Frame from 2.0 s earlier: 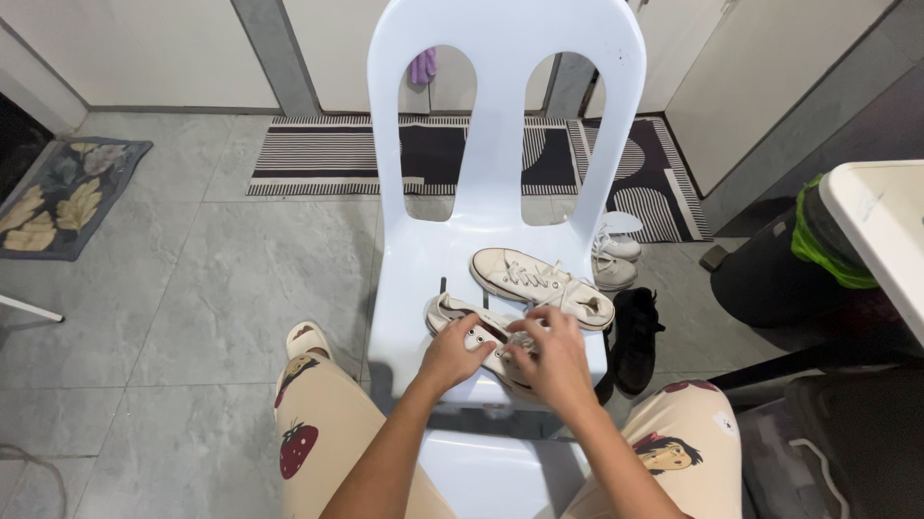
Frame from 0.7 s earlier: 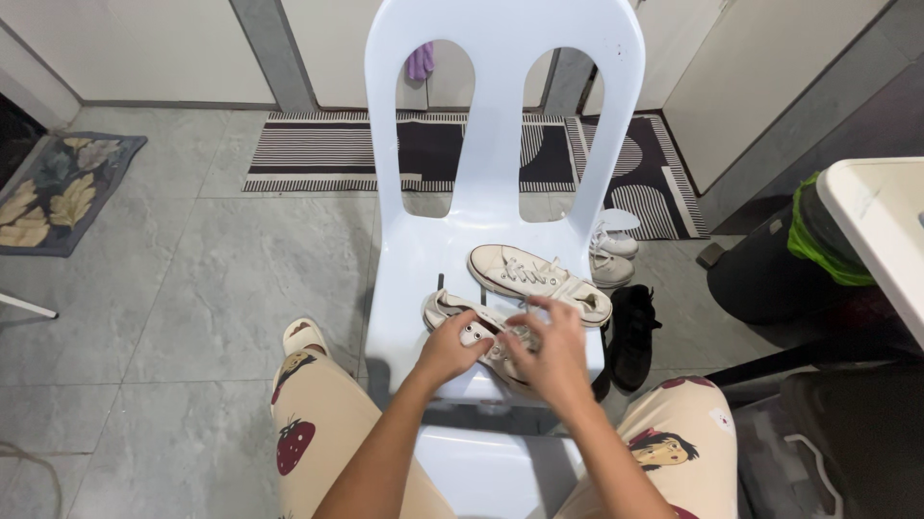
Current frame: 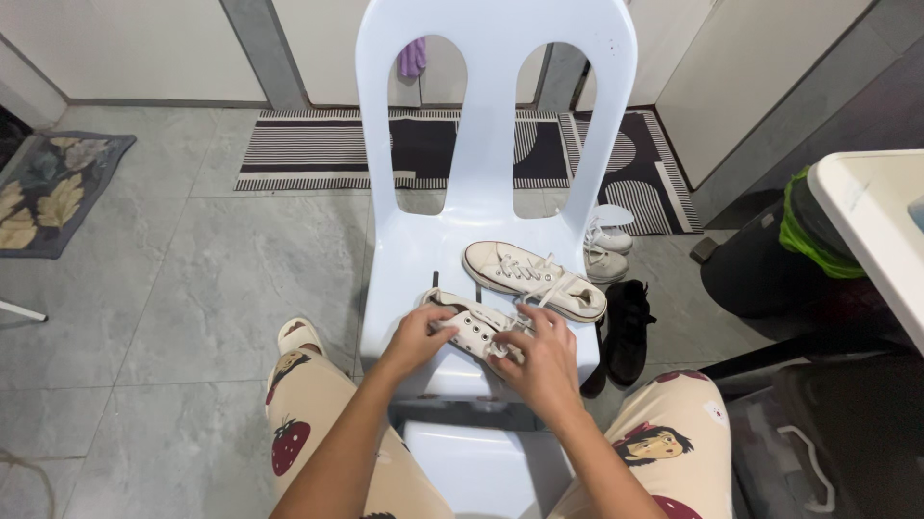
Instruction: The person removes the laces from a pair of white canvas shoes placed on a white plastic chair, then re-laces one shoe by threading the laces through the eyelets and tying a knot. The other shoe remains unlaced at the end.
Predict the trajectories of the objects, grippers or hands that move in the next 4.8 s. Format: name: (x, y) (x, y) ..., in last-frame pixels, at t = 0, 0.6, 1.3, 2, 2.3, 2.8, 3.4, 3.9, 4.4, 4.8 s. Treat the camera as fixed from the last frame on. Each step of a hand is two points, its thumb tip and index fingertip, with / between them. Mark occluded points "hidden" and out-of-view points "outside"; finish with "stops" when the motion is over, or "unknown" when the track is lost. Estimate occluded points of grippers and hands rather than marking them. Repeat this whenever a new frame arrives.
white shoelace: (507, 334) (519, 328) (519, 328) (519, 328) (511, 331) (513, 327) (512, 324) (517, 317) (527, 325) (515, 321)
left hand: (456, 329)/(454, 314) (470, 327)/(458, 332) (492, 327)/(475, 331) (470, 318)/(463, 323) (468, 320)/(475, 314) (474, 329)/(477, 315) (473, 327)/(469, 315) stops
right hand: (495, 361)/(500, 341) (495, 365)/(503, 325) (489, 375)/(505, 353) (522, 353)/(516, 342) (507, 362)/(514, 329) (504, 340)/(511, 327) (496, 348)/(496, 324) (498, 348)/(498, 340) (587, 293)/(590, 286) (494, 347)/(497, 337)

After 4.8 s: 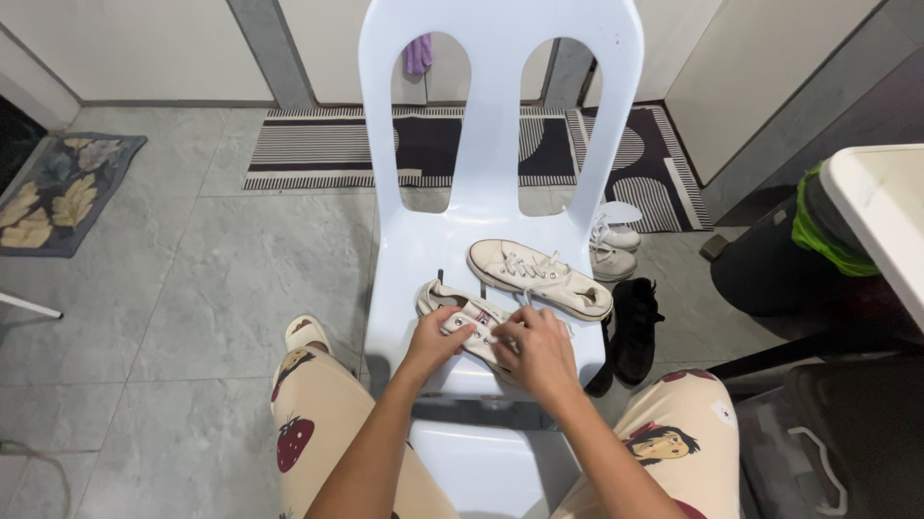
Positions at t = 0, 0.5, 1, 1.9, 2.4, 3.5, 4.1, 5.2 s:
white shoelace: (515, 320) (515, 318) (524, 321) (522, 313) (518, 313) (523, 324) (527, 326) (534, 314)
right hand: (495, 346)/(499, 336) (539, 304)/(546, 303) (581, 266)/(580, 267) (513, 337)/(519, 335) (502, 331)/(511, 336) (539, 302)/(532, 311) (559, 284)/(552, 295) (591, 279)/(590, 275)

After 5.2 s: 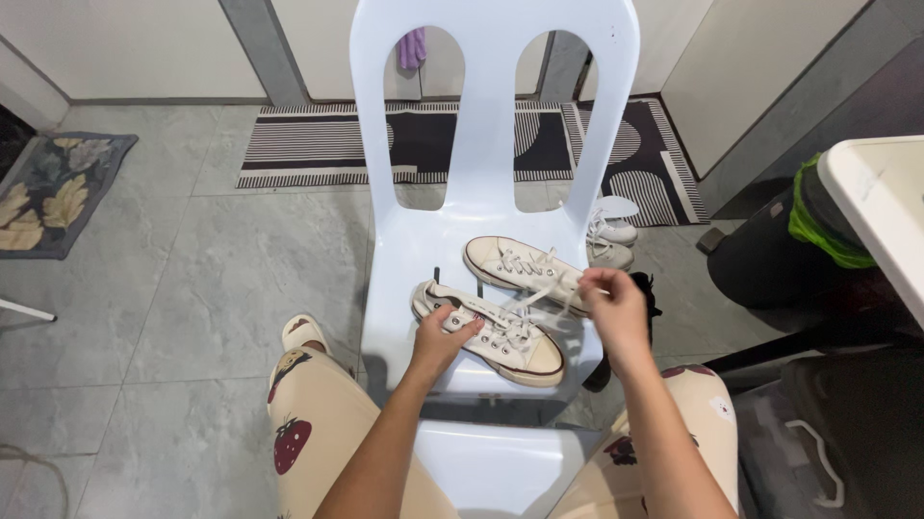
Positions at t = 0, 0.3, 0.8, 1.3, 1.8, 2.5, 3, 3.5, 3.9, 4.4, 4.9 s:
white shoelace: (530, 311) (518, 318) (527, 316) (511, 321) (515, 313) (511, 311) (504, 304) (505, 303) (521, 310) (496, 312) (610, 274)
left hand: (481, 324)/(469, 321) (480, 325)/(467, 322) (480, 325)/(466, 319) (465, 324)/(451, 298) stops
right hand: (587, 275)/(586, 272) (514, 315)/(511, 302) (555, 279)/(554, 268) (509, 348)/(519, 341) (519, 316)/(525, 297) (524, 310)/(531, 296) (496, 326)/(503, 322) (488, 330)/(495, 328) (586, 274)/(577, 274) (487, 333)/(490, 327) (678, 238)/(664, 239)

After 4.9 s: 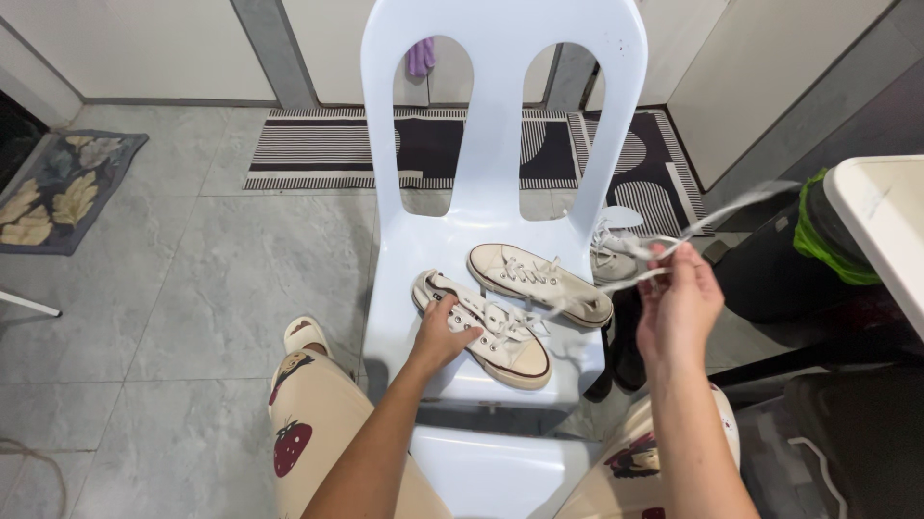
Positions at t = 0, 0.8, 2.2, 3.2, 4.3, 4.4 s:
white shoelace: (614, 283) (509, 321) (522, 310) stops
right hand: (682, 248)/(668, 249) (501, 327)/(511, 327) (571, 288)/(562, 293) (514, 336)/(508, 315) (514, 328)/(503, 310) (512, 328)/(512, 323)

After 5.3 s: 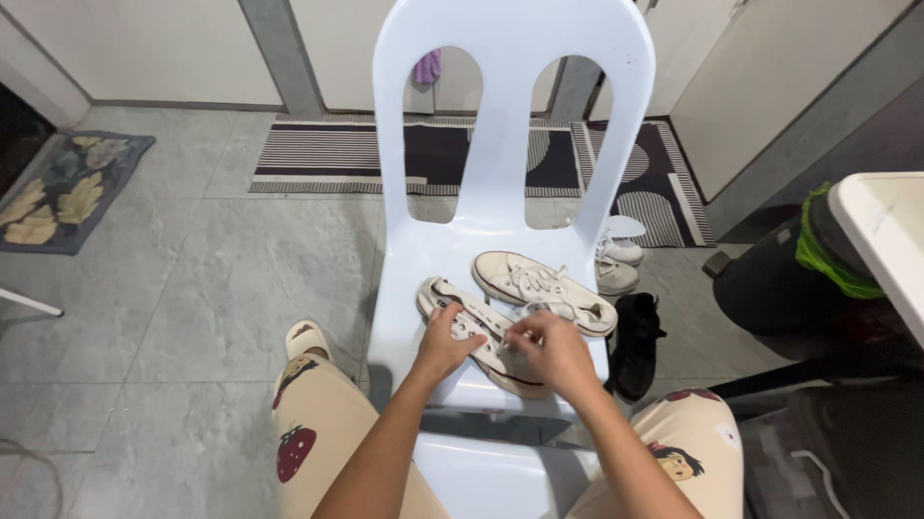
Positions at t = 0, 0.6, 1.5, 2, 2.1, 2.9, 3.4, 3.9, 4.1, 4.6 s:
white shoelace: (525, 320) (558, 294) (542, 278) (579, 304) (566, 301) (578, 211) (485, 239) (439, 237) (440, 245) (460, 242)
left hand: (484, 339)/(463, 308) (486, 339)/(467, 311) (485, 339)/(466, 309) (505, 340)/(484, 290) (549, 351)/(527, 293) (573, 192)/(581, 197) (478, 258)/(487, 233) (422, 247)/(426, 236) (415, 260)/(427, 241) (446, 289)/(449, 270)
right hand: (513, 341)/(513, 338) (649, 232)/(633, 226) (634, 226)/(619, 228) (597, 258)/(586, 256) (604, 252)/(590, 254) (531, 265)/(536, 257) (486, 229)/(474, 223) (467, 257)/(467, 244) (471, 263)/(466, 252) (502, 283)/(498, 262)

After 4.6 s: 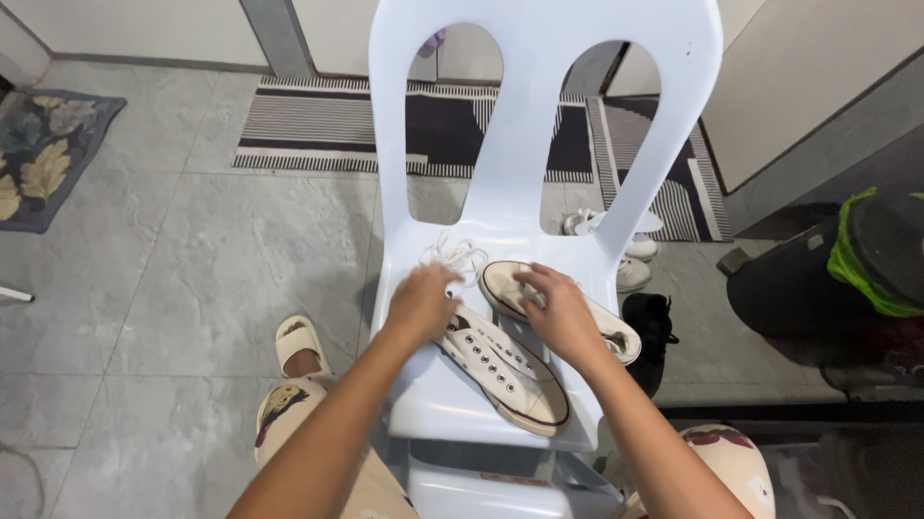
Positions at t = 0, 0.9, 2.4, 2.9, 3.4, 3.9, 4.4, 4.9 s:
white canvas shoe: (494, 368) (448, 360) (476, 314) stops
white canvas shoe: (560, 308) (566, 333) (542, 372) (528, 379) (516, 377) (510, 366) (510, 365) (508, 375)
white shoelace: (568, 311) (568, 311) (568, 311) (534, 380) (529, 378) (536, 366) (528, 373) (522, 377)
left hand: (456, 303)/(460, 280) (387, 347)/(388, 346) (499, 370)/(515, 345) (492, 359)/(489, 332) (498, 358)/(491, 360) (496, 374)/(504, 356) (496, 371)/(512, 358) (505, 386)/(505, 350)
right hand: (522, 302)/(517, 277) (565, 377)/(610, 345) (500, 412)/(540, 380) (554, 387)/(554, 367) (534, 386)/(537, 384) (594, 362)/(587, 349) (532, 387)/(538, 362) (529, 378)/(538, 355)

